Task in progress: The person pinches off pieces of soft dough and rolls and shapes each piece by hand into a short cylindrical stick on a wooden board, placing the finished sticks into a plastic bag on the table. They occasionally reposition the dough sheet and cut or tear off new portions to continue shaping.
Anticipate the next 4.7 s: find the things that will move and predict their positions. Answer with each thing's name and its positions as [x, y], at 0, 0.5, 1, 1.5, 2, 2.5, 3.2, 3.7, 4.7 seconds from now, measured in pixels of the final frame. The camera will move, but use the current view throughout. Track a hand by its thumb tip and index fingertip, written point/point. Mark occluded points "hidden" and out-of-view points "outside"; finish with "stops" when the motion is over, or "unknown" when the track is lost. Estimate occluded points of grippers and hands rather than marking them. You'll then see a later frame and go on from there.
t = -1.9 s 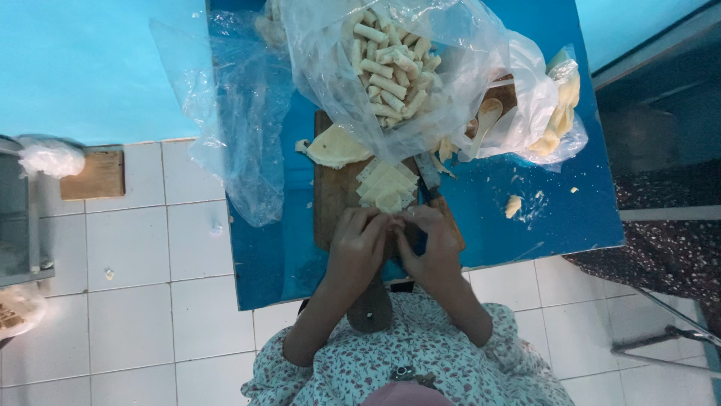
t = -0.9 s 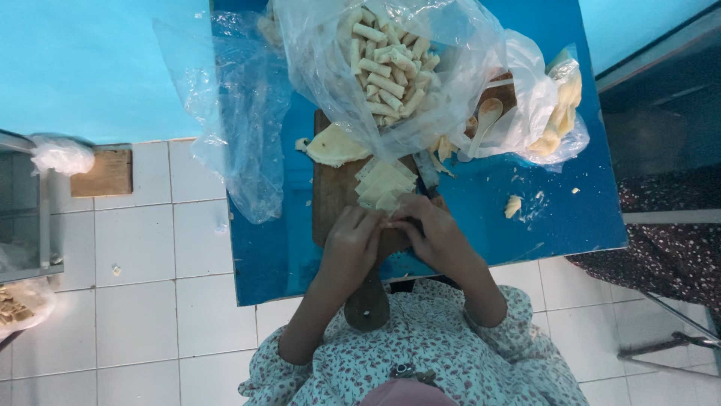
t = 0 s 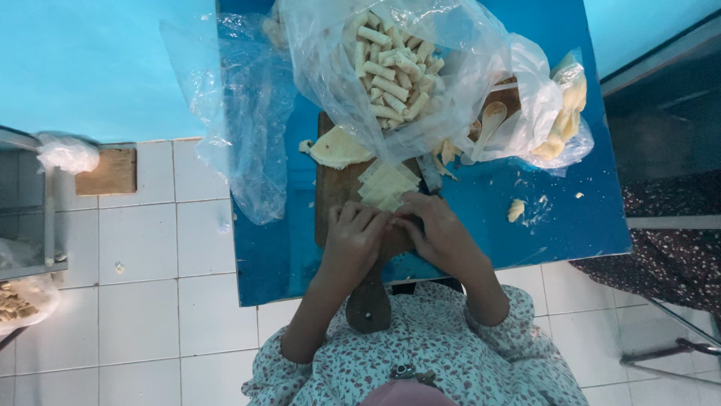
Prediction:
small plastic spoon: [489, 125] [489, 125] [489, 125] [489, 125] [489, 125] [489, 125] [489, 125] [510, 109] [504, 114]
thin dough wrapper: [389, 202] [385, 200] [386, 201] [386, 202] [387, 195] [440, 195] hidden hidden hidden
left hand: [384, 231]/[387, 217] [379, 229]/[384, 211] [382, 223]/[381, 213] [379, 214]/[377, 196] [380, 212]/[372, 187] [389, 217]/[370, 187] [373, 210]/[353, 192] [372, 213]/[356, 201] [373, 211]/[357, 197]
right hand: [401, 225]/[405, 207] [402, 214]/[395, 196] [398, 219]/[400, 205] [401, 227]/[400, 207] [402, 200]/[411, 183] [439, 203]/[489, 182] [465, 161]/[497, 114] [511, 115]/[529, 102] [520, 111]/[537, 95]

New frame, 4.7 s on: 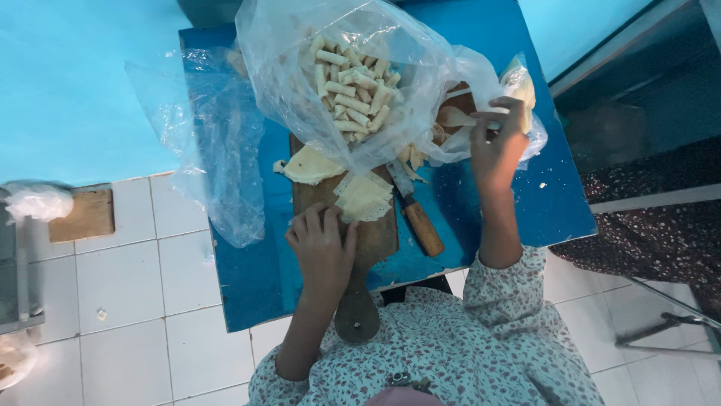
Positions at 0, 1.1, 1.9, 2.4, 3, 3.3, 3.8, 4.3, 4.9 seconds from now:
small plastic spoon: [465, 118] [380, 209] [459, 155] [451, 126] stops
left hand: [355, 224]/[337, 212] [344, 225]/[336, 205] [351, 226]/[350, 212] [362, 240]/[363, 222] [367, 241]/[368, 220] [366, 239]/[368, 216] [364, 239]/[367, 216] [361, 238]/[365, 219] [361, 228]/[360, 218]
right hand: [481, 115]/[494, 98] [410, 210]/[419, 198] [486, 159]/[504, 161] [386, 224]/[392, 204] [382, 220]/[391, 197] [378, 226]/[384, 205] [382, 226]/[378, 207] stops

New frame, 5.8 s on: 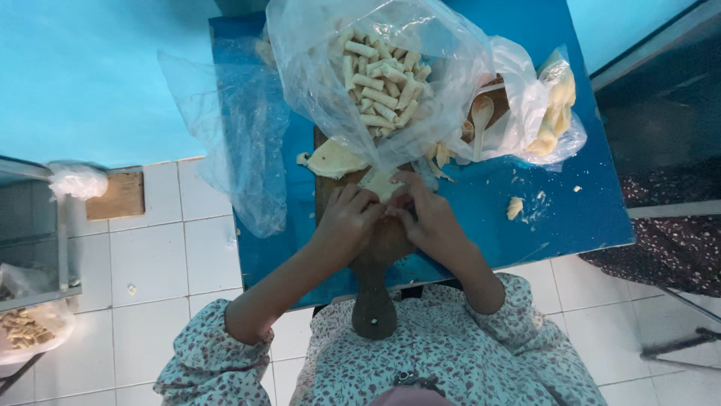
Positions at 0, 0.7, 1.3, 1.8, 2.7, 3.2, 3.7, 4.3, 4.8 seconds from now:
small plastic spoon: [480, 122] [480, 122] [480, 122] [480, 122] [480, 122] [500, 112] [497, 117] [447, 183] [400, 193]
left hand: [375, 222]/[383, 209] [380, 219]/[384, 207] [379, 217]/[387, 197] [386, 211]/[385, 180] [374, 208]/[364, 189] [371, 209]/[358, 195] [368, 210]/[355, 197] [374, 200]/[365, 195] [375, 202]/[367, 193]
right hand: [395, 212]/[398, 178] [400, 213]/[400, 198] [402, 223]/[403, 205] [407, 204]/[414, 183] [500, 136]/[527, 115] [504, 119]/[520, 107] [511, 115]/[531, 105] [476, 183]/[495, 169] [433, 210]/[434, 205]

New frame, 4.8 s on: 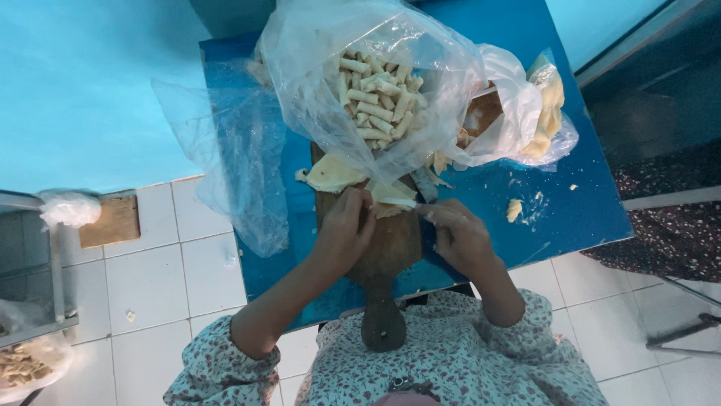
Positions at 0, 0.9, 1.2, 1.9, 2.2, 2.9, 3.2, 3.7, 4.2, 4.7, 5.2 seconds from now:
small plastic spoon: [399, 202] [480, 137] stops
left hand: [374, 211]/[366, 204] [377, 230]/[384, 215] [380, 231]/[386, 213] [383, 231]/[388, 213] [383, 230]/[389, 213] [382, 228]/[389, 208] [386, 218]/[388, 206] [385, 200]/[386, 194] [378, 202]/[381, 193] [380, 212]/[383, 201] [376, 205]/[377, 195]
right hand: [432, 216]/[433, 212] [433, 202]/[444, 185] [416, 209]/[419, 190] [409, 207]/[419, 181] [401, 212]/[407, 198] [405, 214]/[398, 195] [405, 213]/[408, 187] [406, 198]/[403, 175] [401, 207]/[399, 194] [397, 208]/[399, 192] [390, 205]/[392, 192]

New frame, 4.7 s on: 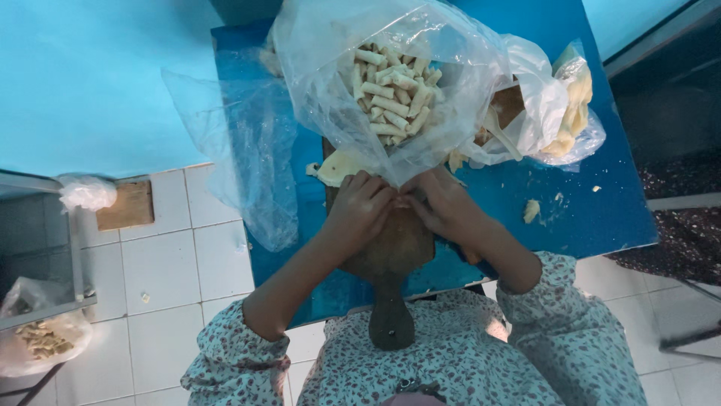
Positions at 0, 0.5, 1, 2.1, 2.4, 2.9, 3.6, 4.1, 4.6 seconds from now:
small plastic spoon: [499, 134] [499, 134] [499, 134] [499, 134] [499, 134] [499, 134] [499, 134] [502, 112] [496, 113]
left hand: [391, 207]/[394, 195] [387, 199]/[388, 189] [381, 206]/[383, 188] [378, 198]/[376, 179] [382, 202]/[376, 168] [387, 202]/[384, 177] [390, 204]/[393, 194] [398, 210]/[397, 198] [385, 203]/[384, 193]
right hand: [408, 203]/[411, 186] [401, 200]/[404, 187] [393, 203]/[394, 181] [401, 197]/[397, 182] [391, 197]/[394, 174] [416, 197]/[430, 185] [503, 157]/[535, 135] [496, 117]/[512, 101] [497, 114]/[504, 97]

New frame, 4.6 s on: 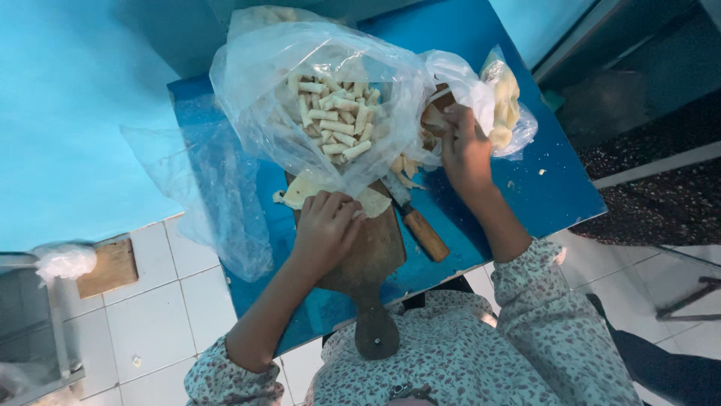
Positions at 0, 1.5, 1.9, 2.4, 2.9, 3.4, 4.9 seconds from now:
small plastic spoon: [439, 120] [374, 201] [413, 182] [442, 137] stops
left hand: [360, 220]/[358, 210] [342, 214]/[336, 209] [355, 215]/[352, 205] [360, 226]/[371, 209] [364, 234]/[375, 208] [364, 235]/[373, 205] [351, 218]/[361, 203]
right hand: [447, 120]/[450, 104] [405, 217]/[404, 210] [435, 192]/[443, 193] [418, 193]/[422, 173] [399, 204]/[398, 180] [388, 209]/[399, 183] [378, 208]/[375, 195]

